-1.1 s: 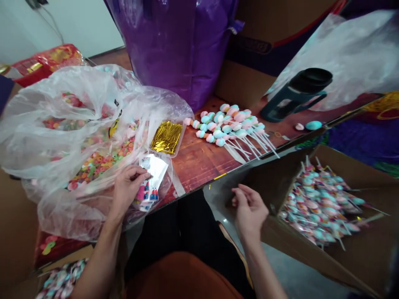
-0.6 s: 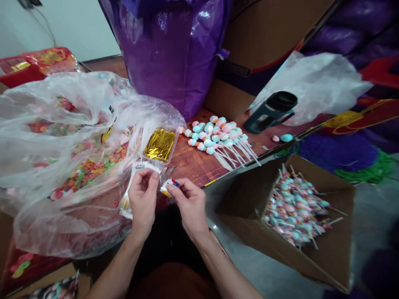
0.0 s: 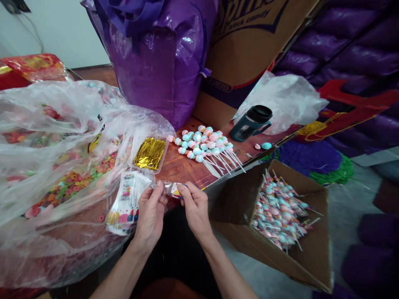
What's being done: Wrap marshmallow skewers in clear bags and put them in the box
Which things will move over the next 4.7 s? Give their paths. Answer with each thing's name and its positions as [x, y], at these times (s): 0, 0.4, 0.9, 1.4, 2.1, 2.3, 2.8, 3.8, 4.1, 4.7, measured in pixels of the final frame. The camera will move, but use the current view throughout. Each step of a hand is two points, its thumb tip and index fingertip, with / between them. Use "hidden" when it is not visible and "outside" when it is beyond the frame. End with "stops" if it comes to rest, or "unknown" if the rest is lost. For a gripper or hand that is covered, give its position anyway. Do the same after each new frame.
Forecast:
clear printed candy bag: [170, 189] [166, 182] [153, 173] [142, 170] [155, 180] [157, 180] [159, 179] [122, 173] [116, 171] [121, 167]
marshmallow skewer: [190, 154] [190, 154] [191, 154] [182, 173] [170, 187] [166, 185] [157, 177] [123, 173] [118, 171] [122, 167]
left hand: [163, 181]/[161, 185] [161, 174]/[156, 180] [142, 166]/[139, 171] [129, 165]/[127, 172] [145, 171]/[143, 172] [149, 172]/[151, 173] [164, 182]/[170, 184] [129, 188]/[130, 183] [125, 188]/[124, 185] [125, 183]/[120, 186]
right hand: [180, 185]/[183, 201] [186, 178]/[191, 195] [206, 159]/[202, 160] [203, 189]/[200, 193] [193, 197]/[192, 205] [189, 198]/[187, 206] [174, 193]/[178, 188] [148, 163]/[146, 166] [150, 161]/[147, 164] [151, 146]/[155, 145]

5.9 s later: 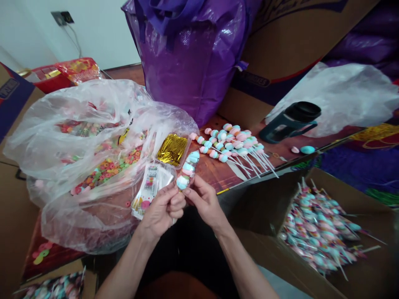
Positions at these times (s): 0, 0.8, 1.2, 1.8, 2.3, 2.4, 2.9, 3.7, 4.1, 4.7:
clear printed candy bag: [188, 169] [187, 166] [192, 167] [202, 199] [224, 190] [227, 193] hidden hidden hidden hidden
marshmallow skewer: [188, 169] [187, 166] [192, 167] [204, 199] [224, 190] [227, 193] hidden hidden hidden hidden
gold twist tie: [184, 191] [186, 186] [191, 187] [214, 204] [240, 227] [239, 229] hidden hidden hidden hidden
clear printed candy bag: [153, 189] [153, 189] [153, 189] [153, 189] [153, 189] [153, 189] [153, 189] [159, 191] [165, 187] [196, 185]
left hand: [184, 186]/[178, 190] [189, 182]/[183, 187] [193, 184]/[193, 187] [200, 191]/[213, 223] [243, 214]/[250, 224] [243, 218]/[248, 231] [154, 187]/[154, 189] [155, 191]/[157, 189] [164, 180]/[162, 185] [188, 179]/[188, 181]
right hand: [183, 187]/[185, 191] [193, 191]/[182, 185] [196, 190]/[188, 191] [218, 207]/[213, 209] [249, 229]/[235, 223] [238, 235]/[228, 233] [306, 216]/[302, 226] [183, 208]/[176, 209] [168, 202]/[171, 194] [198, 186]/[198, 195]

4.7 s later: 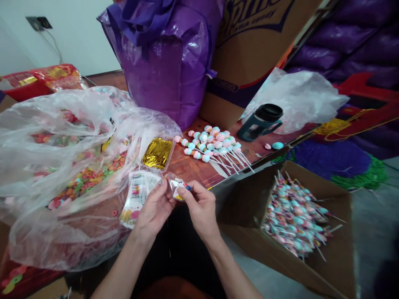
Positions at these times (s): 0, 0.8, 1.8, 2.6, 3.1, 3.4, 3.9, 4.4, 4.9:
clear printed candy bag: [175, 186] [172, 176] [147, 173] [148, 175] [149, 174] [150, 174] [151, 174] [155, 174] [156, 174]
marshmallow skewer: [196, 154] [198, 154] [186, 177] [176, 187] [173, 188] [172, 186] stops
left hand: [169, 181]/[171, 183] [160, 170]/[157, 180] [136, 164]/[137, 171] [137, 165]/[139, 170] unknown
right hand: [179, 187]/[180, 195] [210, 163]/[207, 167] [206, 191]/[203, 191] [198, 196]/[194, 198] [195, 196]/[191, 199] [194, 194]/[189, 198] [194, 195]/[186, 195] [188, 197]/[186, 205] [187, 196]/[182, 201]

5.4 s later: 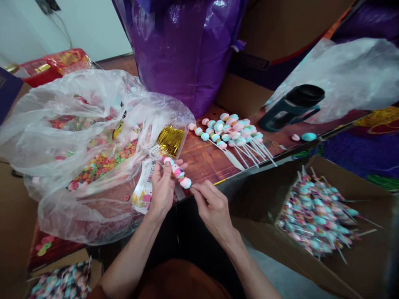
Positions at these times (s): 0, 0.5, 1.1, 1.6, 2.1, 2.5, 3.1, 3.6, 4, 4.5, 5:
clear printed candy bag: [167, 161] [166, 162] [174, 165] [171, 164] [172, 163] [169, 162] [166, 161] [148, 162] [138, 158] [138, 153] [141, 152]
marshmallow skewer: [178, 173] [176, 175] [177, 169] [172, 165] [172, 163] [167, 160] [165, 159] [148, 162] [138, 158] [138, 153] [141, 152]
left hand: [171, 160]/[171, 160] [169, 160]/[169, 163] [183, 166]/[183, 170] [183, 168]/[186, 172] [181, 170]/[184, 170] [182, 178]/[185, 175] [178, 171]/[180, 175] [158, 179]/[164, 176] [142, 171]/[143, 181] [142, 169]/[141, 171] [144, 166]/[141, 167]
right hand: [195, 189]/[189, 193] [194, 195]/[186, 195] [192, 187]/[184, 188] [191, 183]/[184, 184] [185, 194]/[183, 206] [182, 187]/[182, 200] [180, 189]/[180, 204] [159, 183]/[160, 201] [169, 152]/[166, 155] [168, 146]/[166, 149] [165, 140]/[166, 133]

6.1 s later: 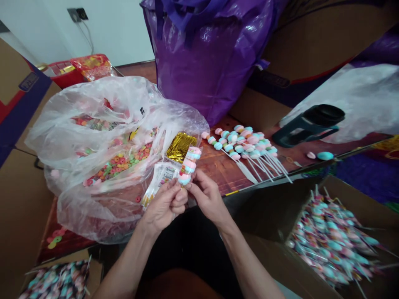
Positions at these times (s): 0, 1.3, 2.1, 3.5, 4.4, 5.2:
clear printed candy bag: [190, 165] [206, 176] hidden hidden hidden hidden
marshmallow skewer: [190, 165] [206, 176] hidden hidden hidden hidden
gold twist tie: [185, 188] [208, 192] hidden hidden hidden hidden
clear printed candy bag: [160, 183] [160, 183] [175, 188] [194, 186] [176, 168] [184, 174]
marshmallow skewer: [212, 140] [212, 140] [212, 140] [212, 140] [216, 152] [207, 188]
left hand: [186, 182]/[180, 185] [196, 179]/[205, 186] [176, 191]/[179, 186] [190, 175]/[184, 181] [166, 161]/[165, 164] [177, 164]/[173, 166]
right hand: [184, 183]/[188, 186] [209, 188]/[207, 193] [303, 234]/[300, 240] [209, 182]/[212, 201] [228, 167]/[225, 169] [229, 204]/[224, 207]

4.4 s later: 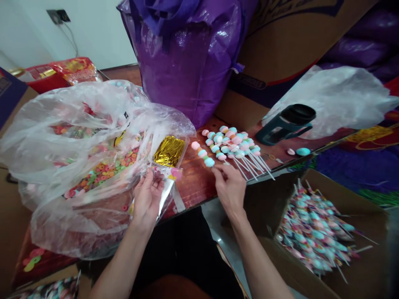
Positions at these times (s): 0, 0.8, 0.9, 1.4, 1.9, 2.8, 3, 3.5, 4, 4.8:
clear printed candy bag: [162, 173] [169, 179] [168, 180] [171, 180] [168, 175] [166, 175] [163, 178] [132, 175] [142, 170] [143, 166]
marshmallow skewer: [203, 154] [193, 192] [191, 192] [186, 190] [182, 189] [163, 172] [161, 176] [132, 174] [142, 170] [143, 166]
left hand: [152, 167]/[151, 169] [161, 170]/[159, 171] [163, 171]/[160, 170] [176, 176]/[172, 174] [180, 180]/[178, 179] [181, 187]/[182, 189] [179, 193]/[182, 189] [141, 186]/[144, 184] [145, 184]/[142, 193] [144, 182]/[140, 183]
right hand: [214, 168]/[211, 170] [214, 207]/[210, 209] [211, 207]/[208, 211] [204, 206]/[199, 210] [196, 207]/[194, 215] [184, 200]/[185, 208] [182, 192]/[180, 196] [153, 186]/[156, 199] [167, 159]/[165, 163] [163, 156]/[162, 161]

